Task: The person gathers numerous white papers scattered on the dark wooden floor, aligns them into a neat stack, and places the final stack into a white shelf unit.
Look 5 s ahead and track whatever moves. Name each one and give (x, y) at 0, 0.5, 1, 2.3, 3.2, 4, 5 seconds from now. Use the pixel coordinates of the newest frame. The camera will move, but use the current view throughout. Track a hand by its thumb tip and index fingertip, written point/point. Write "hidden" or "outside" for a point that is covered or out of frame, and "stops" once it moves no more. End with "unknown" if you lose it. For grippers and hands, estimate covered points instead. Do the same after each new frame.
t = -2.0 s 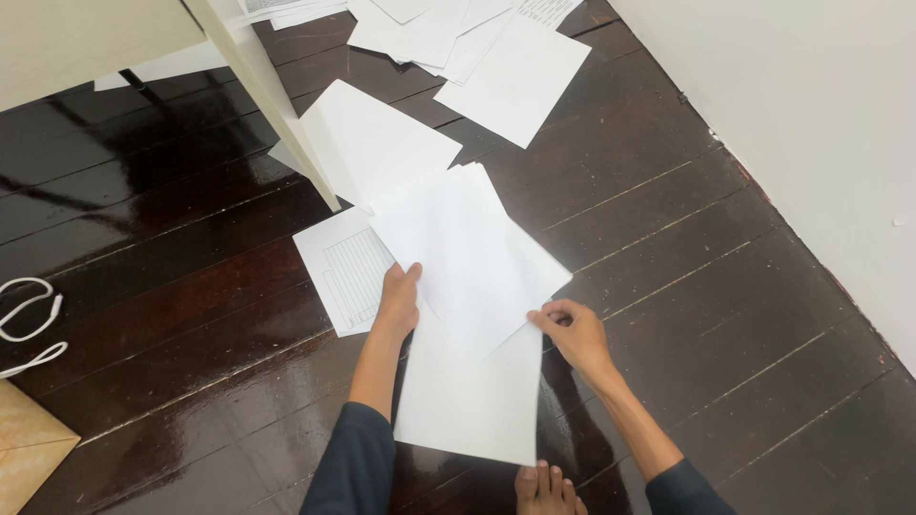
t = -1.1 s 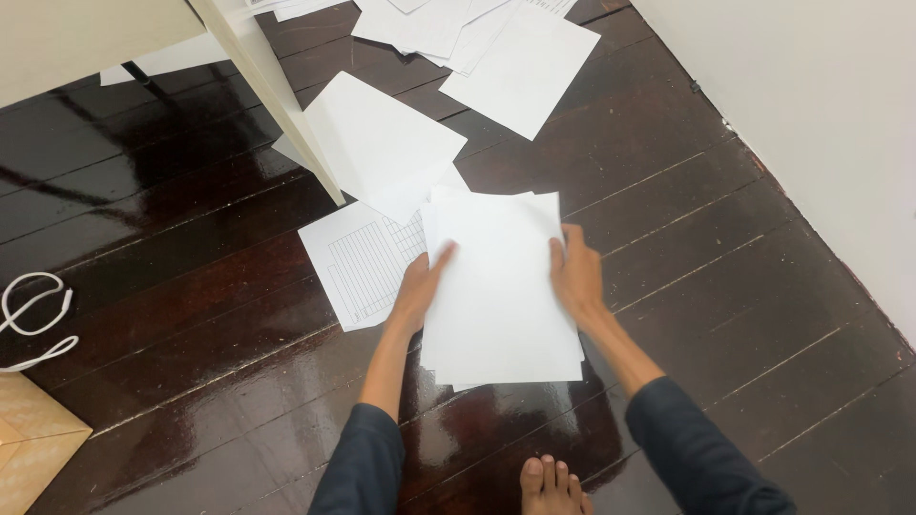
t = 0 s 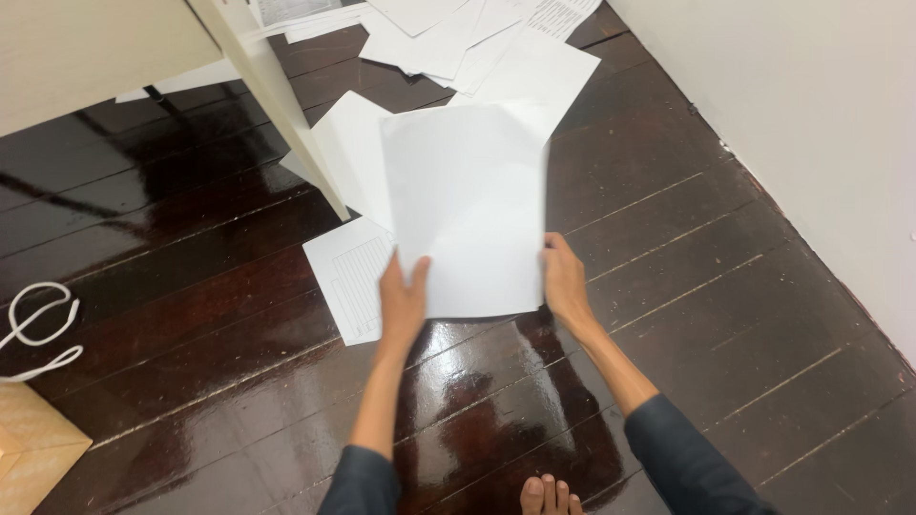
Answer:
stack of gathered white papers: (467, 212) (339, 284) (342, 305) (464, 286) (475, 313) (480, 322) (503, 237)
paper sheet with printed table: (358, 272) (358, 272) (358, 269) (596, 247) (494, 342) hidden hidden
left hand: (427, 256)/(414, 237) (297, 327)/(288, 303) (301, 346)/(290, 325) (431, 323)/(430, 310) (427, 309)/(419, 296) (388, 283)/(414, 293) (448, 287)/(426, 255)
right hand: (551, 247)/(535, 235) (437, 270)/(484, 246) (437, 265)/(484, 235) (625, 233)/(632, 223) (521, 280)/(537, 263) (514, 284)/(528, 276) (545, 253)/(548, 227)

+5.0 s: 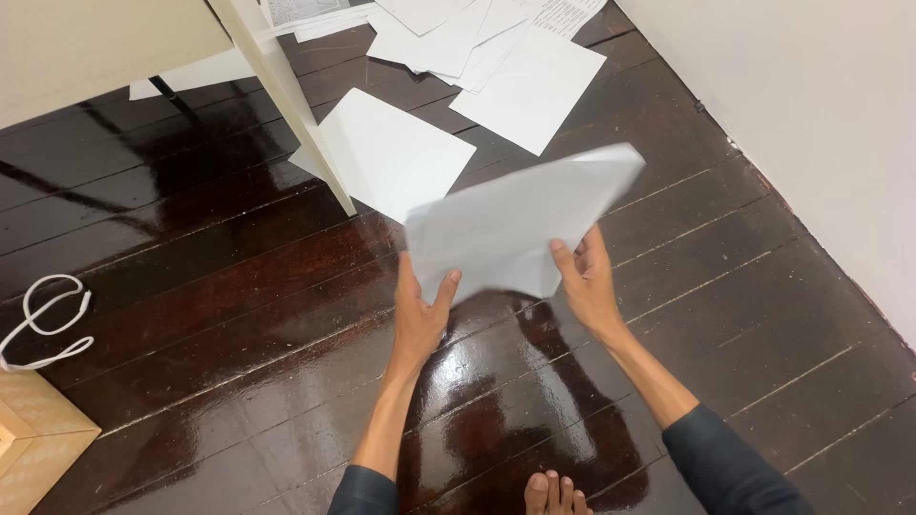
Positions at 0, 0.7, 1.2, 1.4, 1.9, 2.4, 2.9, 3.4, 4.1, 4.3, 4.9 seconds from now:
stack of gathered white papers: (512, 229) (413, 269) (423, 282) (426, 276) (479, 259) (489, 218) (490, 211) (483, 243) (487, 245) (486, 240) (484, 235)
blank white paper sheet: (386, 156) (386, 156) (385, 119) (414, 98) (491, 211) hidden hidden hidden hidden hidden hidden
left hand: (458, 274)/(437, 244) (381, 282)/(374, 269) (392, 290)/(389, 284) (398, 287)/(394, 278) (421, 251)/(430, 253) (461, 245)/(450, 229) (455, 243)/(446, 234) (456, 250)/(449, 237) (457, 246)/(447, 236) stops
right hand: (554, 245)/(557, 221) (461, 167)/(487, 144) (434, 168)/(460, 126) (467, 148)/(491, 112) (538, 250)/(550, 209) (555, 242)/(607, 198) (550, 243)/(552, 229) (531, 134)/(557, 93) (533, 111)/(549, 92) (511, 111)/(523, 67) (511, 96)/(521, 61)

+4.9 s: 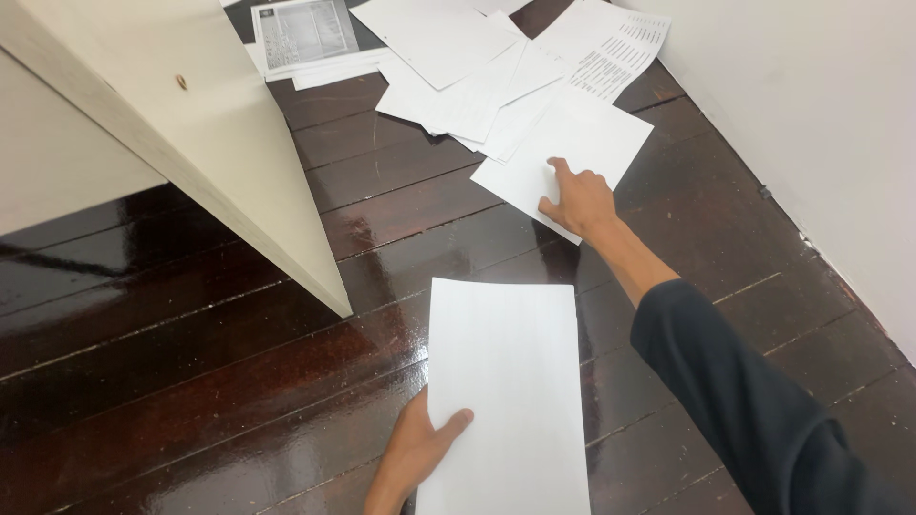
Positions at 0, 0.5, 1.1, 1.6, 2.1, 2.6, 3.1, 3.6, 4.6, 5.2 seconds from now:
stack of gathered white papers: (507, 401) (504, 394) (502, 412) (477, 397) outside hidden hidden outside hidden hidden
blank white paper sheet: (564, 162) (563, 153) (502, 312) hidden hidden hidden hidden hidden hidden hidden
left hand: (468, 414)/(455, 387) (464, 407)/(452, 386) (408, 349)/(434, 355) (422, 445)/(414, 415) outside unknown
right hand: (538, 201)/(551, 157) (515, 195)/(551, 159) (538, 400)/(513, 362) (540, 414)/(571, 365) outside unknown

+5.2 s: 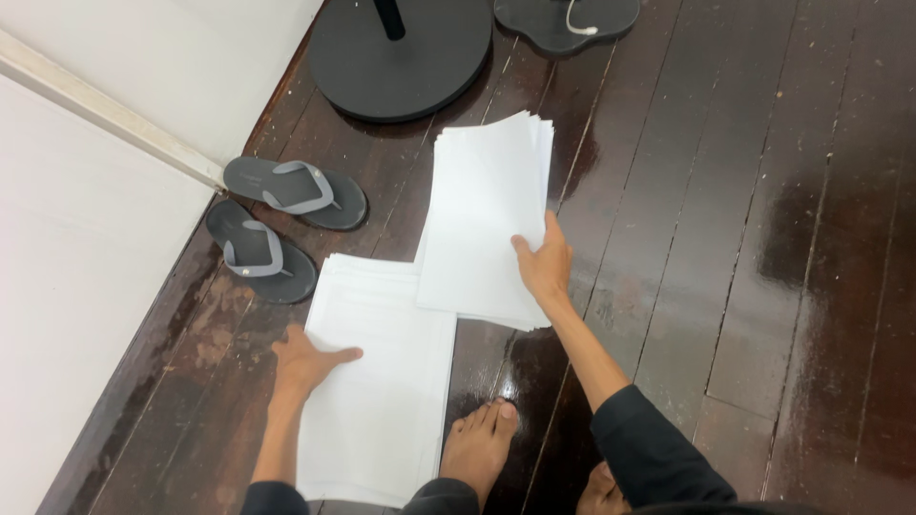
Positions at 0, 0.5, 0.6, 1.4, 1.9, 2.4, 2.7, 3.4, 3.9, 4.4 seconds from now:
stack of gathered white papers: (487, 222) (526, 140) (479, 171) (354, 380) (330, 321) (388, 145) (425, 187) (388, 187) (389, 166) (377, 174)
small pile of white papers: (498, 226) (526, 151) (480, 181) hidden hidden hidden hidden hidden hidden hidden
thick pile of white papers: (376, 379) (376, 379) (376, 379) (362, 372) (315, 285) hidden hidden hidden hidden hidden
left hand: (365, 353)/(300, 330) (352, 352)/(301, 336) (347, 346)/(299, 327) (339, 340)/(295, 345) (303, 348)/(285, 314) (368, 216)/(308, 175) (383, 218)/(302, 183) (353, 202)/(276, 170) (355, 195)/(302, 158) (359, 207)/(309, 168)
right hand: (517, 237)/(531, 214) (538, 179)/(564, 153) (509, 215)/(535, 194) (387, 377)/(419, 361) (371, 325)/(435, 269) (476, 189)/(481, 154) (478, 194)/(496, 160) (445, 184)/(471, 124) (447, 164)/(467, 127) (291, 191)/(297, 73)

